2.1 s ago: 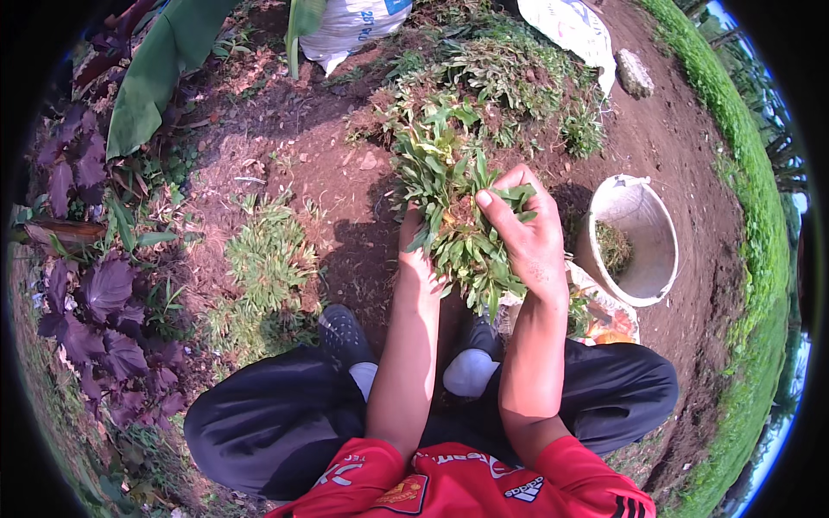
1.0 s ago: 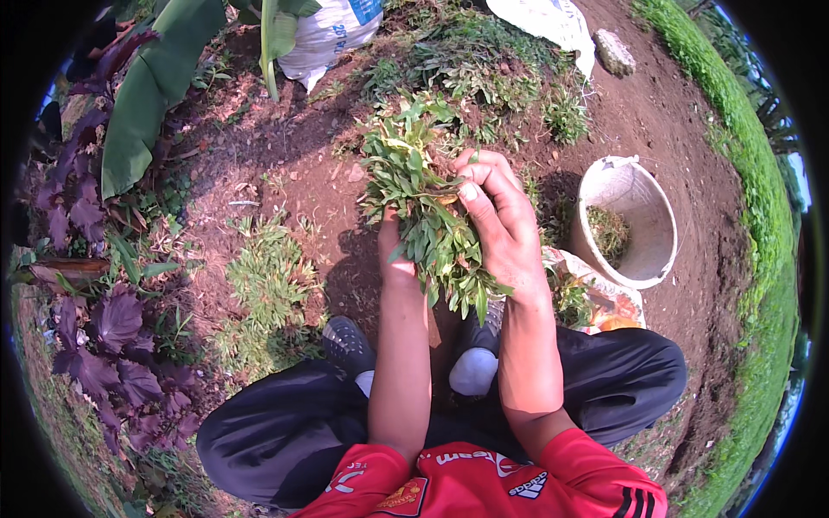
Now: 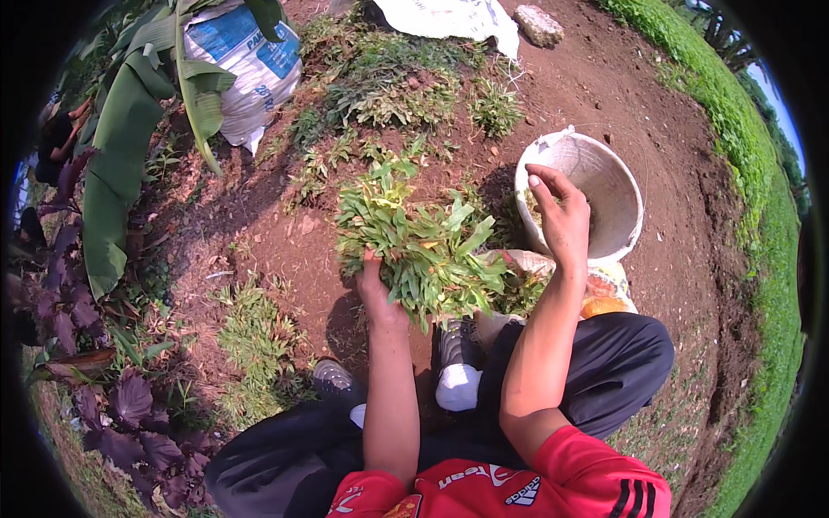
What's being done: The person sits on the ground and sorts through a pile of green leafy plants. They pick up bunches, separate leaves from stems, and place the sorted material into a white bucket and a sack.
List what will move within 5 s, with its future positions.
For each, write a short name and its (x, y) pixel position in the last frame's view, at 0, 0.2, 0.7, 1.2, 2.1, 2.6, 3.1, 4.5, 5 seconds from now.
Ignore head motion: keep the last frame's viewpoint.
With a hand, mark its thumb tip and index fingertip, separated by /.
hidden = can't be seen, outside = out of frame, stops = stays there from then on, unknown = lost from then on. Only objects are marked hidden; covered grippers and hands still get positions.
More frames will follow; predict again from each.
clump of green leafy plants: (414, 246) (380, 256) (333, 242) (333, 236) (349, 216) (348, 228) (362, 218) (361, 224) (367, 240)
left hand: (364, 247)/(375, 232) (337, 261)/(357, 234) (304, 258)/(329, 243) (333, 248)/(288, 238) (366, 249)/(256, 224) (338, 261)/(275, 215) (356, 263)/(316, 234) (354, 278)/(304, 227) (333, 252)/(310, 234)
right hand: (531, 180)/(534, 166) (404, 260)/(403, 210) (367, 258)/(359, 248) (356, 237)/(366, 212) (380, 210)/(391, 179) (395, 206)/(403, 187) (395, 189)/(398, 178) (413, 182)/(392, 181) (379, 224)/(380, 201)

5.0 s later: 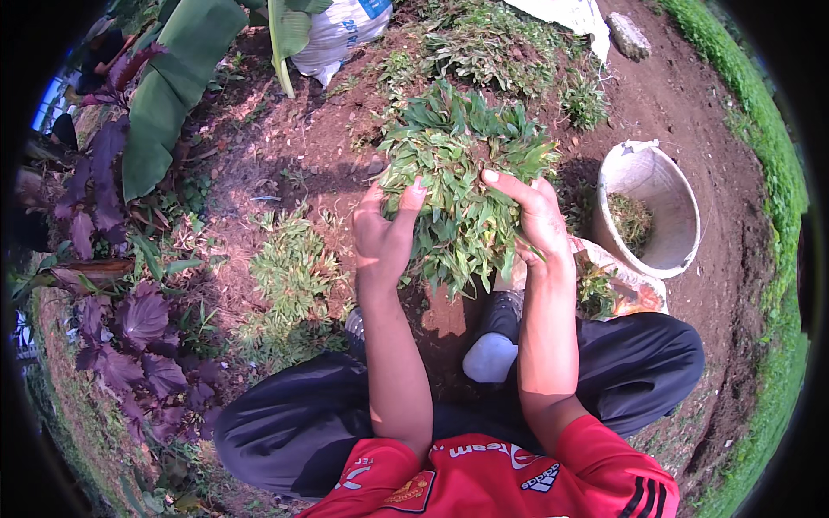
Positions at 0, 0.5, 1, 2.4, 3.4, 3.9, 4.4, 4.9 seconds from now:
clump of green leafy plants: (464, 188) (467, 188) (456, 198) (449, 188) (452, 197) (453, 193) (433, 188) (442, 189)
left hand: (427, 191)/(398, 168) (436, 204)/(392, 138) (423, 184)/(384, 160) (422, 183)/(390, 170) (402, 185)/(368, 173) (399, 187)/(368, 179) (398, 188)/(364, 175) (384, 193)/(353, 181)
right hand: (486, 175)/(483, 153) (507, 159)/(490, 162) (487, 162)/(481, 157) (506, 222)/(493, 202) (494, 196)/(499, 183) (533, 286)/(524, 257) (470, 193)/(470, 169) (572, 147)/(565, 147)

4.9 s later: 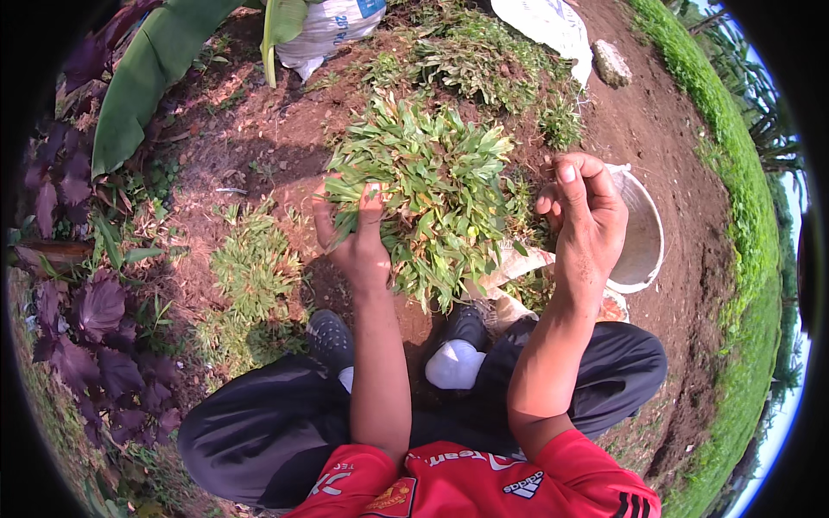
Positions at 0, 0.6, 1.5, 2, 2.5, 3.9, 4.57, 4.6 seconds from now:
clump of green leafy plants: (425, 194) (460, 194) (433, 195) (451, 210) (447, 195) (385, 176) (374, 186) (372, 187)
left hand: (367, 192)/(334, 177) (421, 188)/(387, 171) (404, 192)/(372, 176) (409, 188)/(373, 156) (435, 204)/(392, 166) (400, 191)/(357, 175) (370, 191)/(341, 185) (365, 193)/(335, 188)
right hand: (562, 165)/(555, 164) (539, 199)/(547, 170) (497, 172)/(503, 157) (501, 174)/(481, 175) (491, 168)/(483, 170) (503, 210)/(505, 204) (420, 261)/(441, 252) (413, 260)/(435, 254)

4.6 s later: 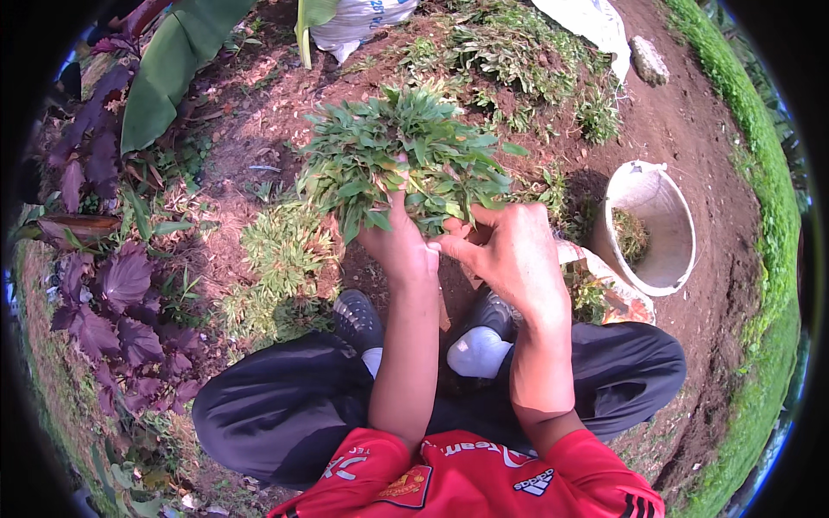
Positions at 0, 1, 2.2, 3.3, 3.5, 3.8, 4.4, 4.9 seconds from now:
clump of green leafy plants: (408, 162) (402, 158) (405, 161) (488, 186) (485, 183) (496, 191) (487, 178) (488, 170)
left hand: (401, 167)/(370, 161) (389, 157)/(364, 148) (396, 168)/(361, 161) (454, 199)/(429, 176) (468, 199)/(425, 151) (489, 248)/(452, 102) (475, 205)/(431, 115) (448, 208)/(420, 145)
right hand: (446, 236)/(469, 232) (513, 231)/(518, 211) (643, 164)/(633, 159) (538, 170)/(540, 139) (539, 159)/(538, 140) (547, 164)/(524, 171) (537, 184)/(521, 173) (531, 176)/(518, 159)

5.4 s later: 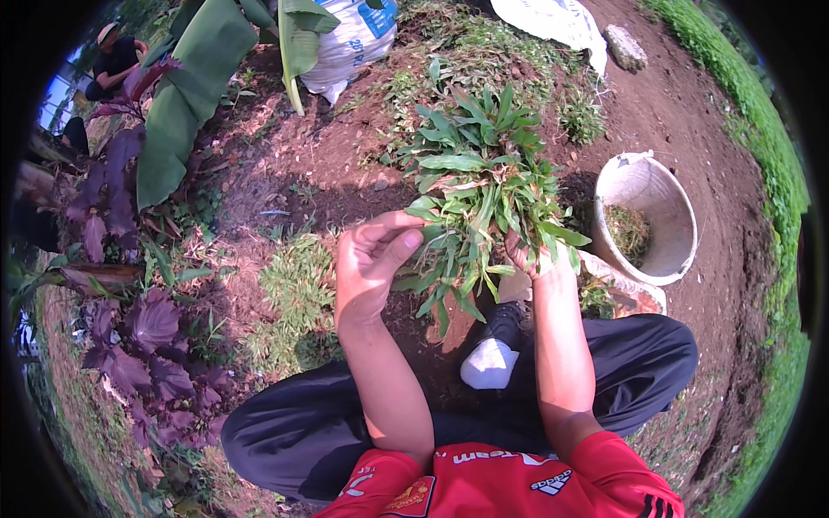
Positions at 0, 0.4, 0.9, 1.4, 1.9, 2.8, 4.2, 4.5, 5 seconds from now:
clump of green leafy plants: (490, 197) (506, 189) (526, 185) (646, 223) (640, 230) (408, 253) (416, 288) (407, 272) (426, 266)
left hand: (422, 240)/(413, 210) (455, 224)/(444, 220) (358, 194)/(359, 192) (570, 181)/(570, 179) (589, 172)/(589, 166) (373, 251)/(393, 230) (409, 267)/(424, 253) (417, 287)/(409, 260) (404, 281)/(402, 258)
right hand: (532, 194)/(516, 184) (552, 194)/(539, 181) (573, 195)/(560, 185) (697, 250)/(683, 244) (684, 249)/(672, 242) (452, 284)/(443, 215) (449, 249)/(446, 237) (446, 258)/(447, 227) (458, 237)/(461, 230)

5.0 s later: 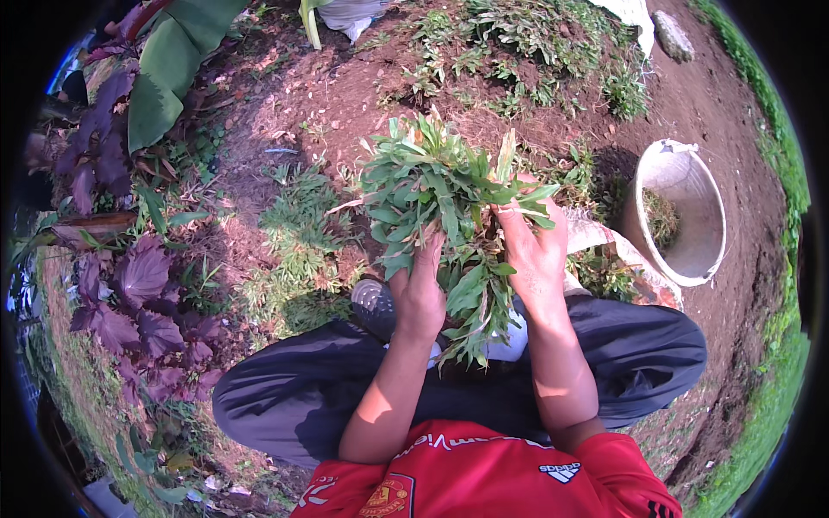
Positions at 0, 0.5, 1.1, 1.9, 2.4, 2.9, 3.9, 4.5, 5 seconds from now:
clump of green leafy plants: (451, 223) (451, 215) (455, 217) (450, 211) (449, 209) (426, 219) (420, 226) (428, 218) (423, 218)
left hand: (423, 238)/(422, 210) (458, 260)/(458, 223) (439, 237)/(414, 205) (470, 240)/(405, 191) (418, 237)/(409, 182) (438, 241)/(429, 217) (404, 213)/(444, 196) (436, 248)/(439, 213) (421, 243)/(427, 212)
right hand: (494, 195)/(496, 188) (463, 223)/(483, 164) (502, 199)/(483, 179) (487, 205)/(490, 194) (490, 209)/(486, 202) (467, 217)/(473, 196) (478, 230)/(472, 229) (469, 238)/(476, 218) (469, 227)/(474, 218)

